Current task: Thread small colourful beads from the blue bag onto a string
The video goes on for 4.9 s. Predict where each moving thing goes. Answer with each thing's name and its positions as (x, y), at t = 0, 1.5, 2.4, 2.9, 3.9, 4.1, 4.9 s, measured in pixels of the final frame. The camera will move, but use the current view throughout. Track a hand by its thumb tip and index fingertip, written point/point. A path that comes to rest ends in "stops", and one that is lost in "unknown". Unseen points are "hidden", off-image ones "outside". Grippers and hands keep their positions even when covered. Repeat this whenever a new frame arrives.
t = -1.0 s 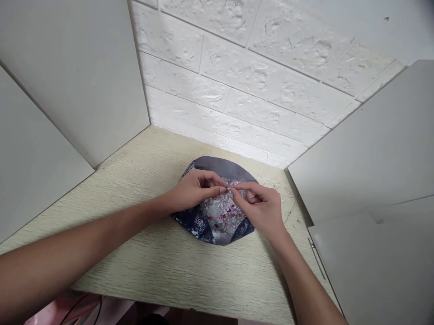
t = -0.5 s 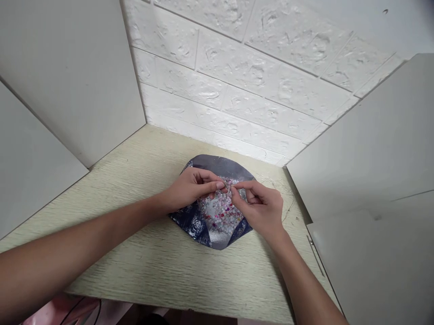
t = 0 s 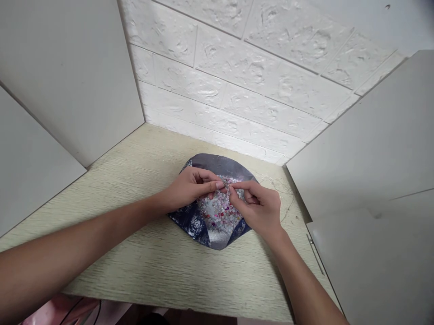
left hand: (225, 187)/(224, 191) (214, 165)/(209, 173) (219, 189)/(220, 191) (215, 215)/(217, 203) (226, 190)/(226, 192) (226, 190)/(226, 191) (226, 191)/(227, 187)
right hand: (232, 192)/(232, 191) (228, 191)/(227, 191) (224, 195)/(218, 186) (230, 189)/(227, 190) (232, 191)/(230, 194) (233, 192)/(231, 195) (234, 191)/(230, 190)

